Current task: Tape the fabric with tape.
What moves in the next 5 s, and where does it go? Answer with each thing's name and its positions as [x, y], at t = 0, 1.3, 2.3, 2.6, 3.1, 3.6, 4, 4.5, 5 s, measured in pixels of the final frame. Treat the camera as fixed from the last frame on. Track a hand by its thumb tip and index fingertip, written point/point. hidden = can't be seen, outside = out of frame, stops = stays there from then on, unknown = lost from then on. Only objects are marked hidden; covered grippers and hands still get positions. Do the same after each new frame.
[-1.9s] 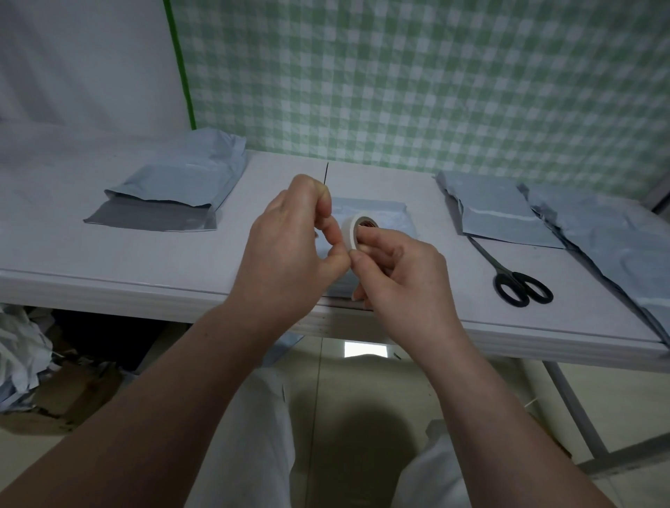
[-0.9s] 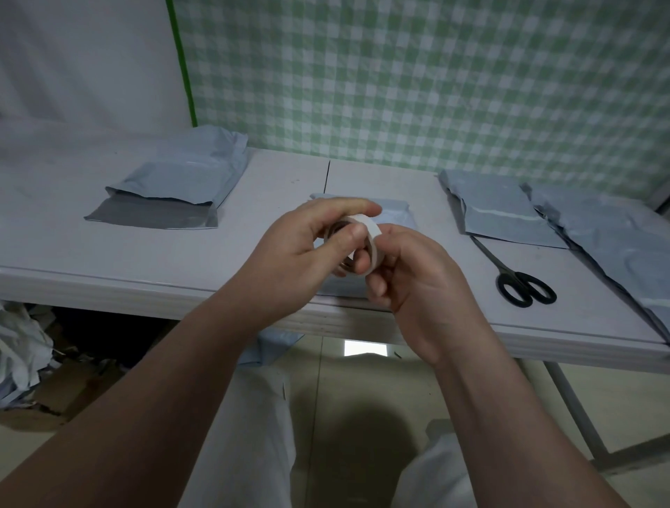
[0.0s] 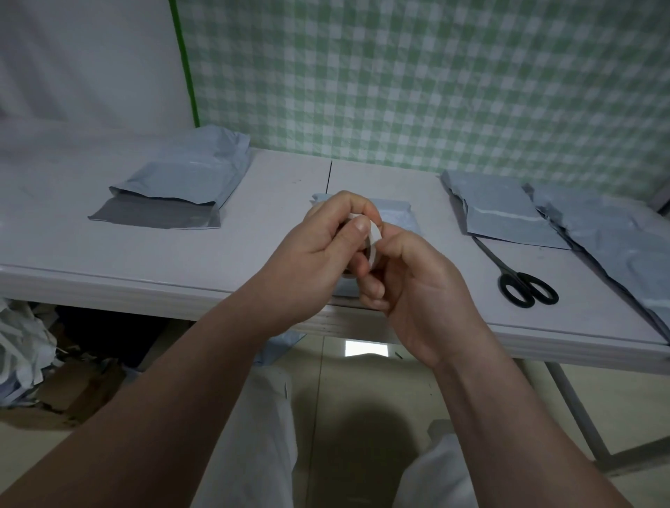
white tape roll: [366, 241] [369, 230] [371, 229] [363, 198] [363, 211] [359, 228] [352, 226] stops
left hand: [365, 216]/[384, 230] [347, 225]/[354, 217] [349, 201]/[348, 214] [329, 188]/[330, 194] [308, 213]/[304, 226] [310, 224]/[306, 230] [301, 229]/[299, 237] [305, 228]/[300, 234] [297, 226]/[307, 222]
right hand: [375, 257]/[348, 247] [359, 245]/[352, 235] [371, 200]/[365, 239] [367, 170]/[369, 206] [355, 178]/[380, 215] [342, 211]/[364, 234] [335, 211]/[352, 233] [334, 213]/[351, 232] [332, 215]/[346, 234]

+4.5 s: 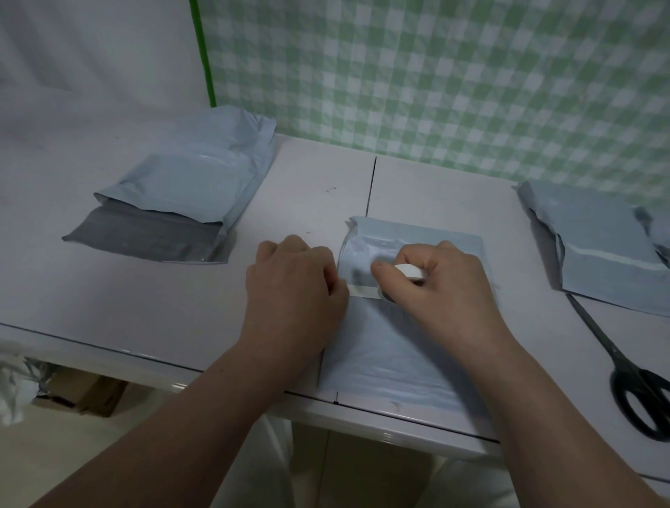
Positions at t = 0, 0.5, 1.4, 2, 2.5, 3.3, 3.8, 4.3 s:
white tape roll: [404, 279] [402, 276] [406, 290] [444, 285] [438, 292] [423, 281] [420, 278] [430, 281]
left hand: [337, 271]/[331, 283] [328, 278]/[341, 264] [404, 352]/[374, 268] [408, 358]/[371, 266] [404, 354]/[371, 267] [413, 354]/[379, 268] [440, 360]/[415, 272] [389, 352]/[364, 267]
right hand: [380, 260]/[401, 287] [376, 261]/[394, 290] [386, 252]/[399, 278] [435, 247]/[444, 277] [417, 261]/[422, 280] [396, 272]/[402, 286] [397, 259]/[402, 274] [408, 262]/[408, 277]

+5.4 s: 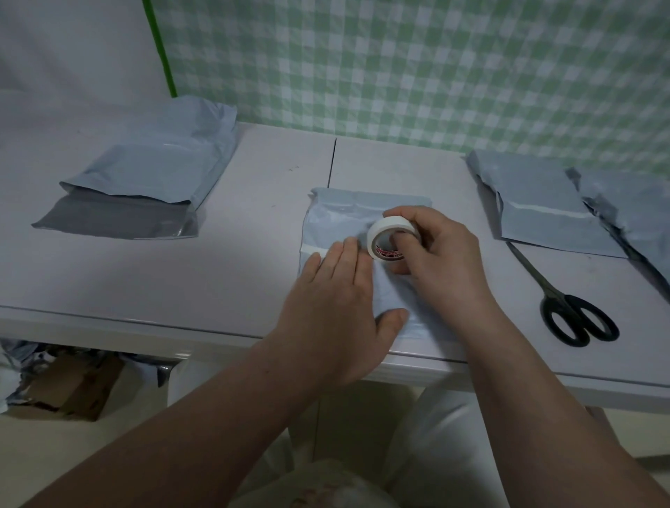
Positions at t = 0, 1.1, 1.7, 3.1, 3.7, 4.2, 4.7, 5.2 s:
white tape roll: [393, 240] [413, 245] [404, 242] [426, 247] [441, 252] [435, 247] [434, 248] [461, 250]
left hand: [403, 308]/[369, 240] [405, 302]/[361, 260] [409, 296]/[387, 235] [411, 299]/[380, 240] [412, 302]/[391, 241] [415, 297]/[401, 243] [435, 305]/[397, 259] [435, 307]/[400, 254]
right hand: [399, 232]/[382, 217] [416, 231]/[384, 215] [396, 243]/[381, 229] [438, 241]/[428, 218] [463, 246]/[449, 224] [439, 253]/[437, 214] [434, 257]/[426, 217] [475, 243]/[467, 217]

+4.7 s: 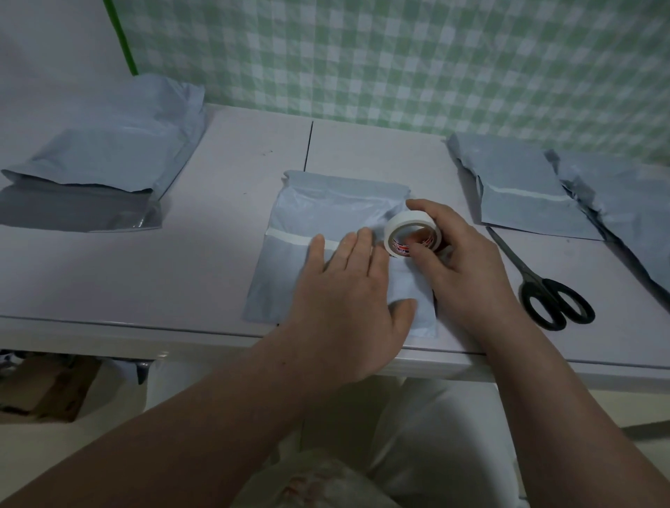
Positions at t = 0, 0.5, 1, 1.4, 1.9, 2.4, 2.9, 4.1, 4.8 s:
white tape roll: [412, 235] [442, 236] [443, 240] [444, 237] [467, 237] [459, 237] [453, 240] [415, 220] [399, 226]
black-handled scissors: [535, 283] [535, 283] [535, 283] [535, 283] [535, 283] [535, 283] [535, 283] [535, 283] [503, 274]
left hand: [413, 293]/[376, 246] [413, 296]/[378, 241] [424, 291]/[403, 233] [440, 294]/[403, 244] [427, 297]/[387, 264] [449, 291]/[425, 240] [355, 277]/[332, 225] [398, 221]/[404, 222] [384, 219]/[391, 224]
right hand: [413, 244]/[403, 203] [454, 228]/[445, 202] [457, 230]/[444, 193] [449, 230]/[440, 193] [488, 232]/[473, 193] [433, 226]/[438, 217] [433, 242]/[447, 218] [538, 239]/[531, 227] [474, 276]/[494, 262]

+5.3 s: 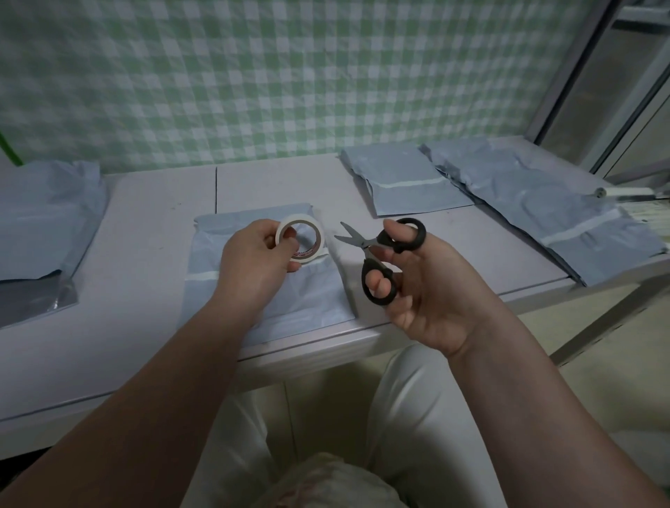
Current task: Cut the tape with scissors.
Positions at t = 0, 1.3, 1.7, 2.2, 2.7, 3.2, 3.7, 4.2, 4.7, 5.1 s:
white tape roll: [299, 238] [299, 238] [298, 238] [293, 229] [170, 213] [146, 251] stops
black-handled scissors: [374, 249] [349, 275] [348, 276] [381, 257] [390, 256] stops
flat blue-gray mailer bag: [264, 270] [264, 270] [264, 270] [264, 270] [264, 270] [264, 270] [264, 270] [268, 270] [279, 227] [398, 161]
left hand: [292, 240]/[297, 236] [290, 245]/[296, 238] [291, 245]/[296, 237] [286, 236]/[290, 233] [174, 209]/[175, 234] [228, 242]/[235, 223] [251, 265]/[240, 232] [208, 268]/[204, 232] [246, 238]/[246, 220] [362, 177]/[345, 156]
right hand: [376, 226]/[373, 257] [345, 254]/[340, 275] [342, 256]/[343, 278] [371, 251]/[384, 252] [321, 237]/[318, 238] [237, 285]/[244, 256] [277, 267]/[282, 265] [311, 244]/[328, 223] [294, 165]/[293, 171] [417, 125]/[406, 132]

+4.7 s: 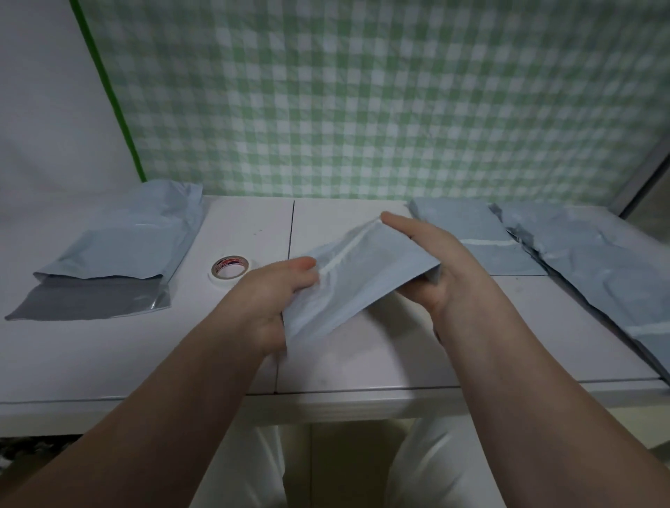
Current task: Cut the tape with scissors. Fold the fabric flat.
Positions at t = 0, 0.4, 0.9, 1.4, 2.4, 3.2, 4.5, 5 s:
white tape roll: [229, 270] [229, 270] [229, 270] [229, 270] [223, 271] [214, 268] stops
flat blue-gray mailer bag: [354, 272] [476, 229] [498, 247] [494, 261] [489, 265] stops
blue-gray mailer bag with dark flap: [121, 249] [121, 249] [121, 249] [121, 249] [135, 246] [308, 222] [333, 290] [332, 291]
left hand: [320, 277]/[322, 259] [438, 237]/[421, 212] [478, 254]/[457, 226] [463, 262]/[463, 249] [164, 241]/[164, 253] [307, 152]/[319, 161] [273, 291]/[299, 263] [281, 284]/[299, 267]
right hand: [376, 218]/[375, 223] [500, 195]/[487, 200] [520, 231]/[513, 227] [547, 232]/[549, 229] [239, 287]/[226, 269] [360, 185]/[357, 204] [377, 301]/[366, 265] [384, 304]/[366, 277]

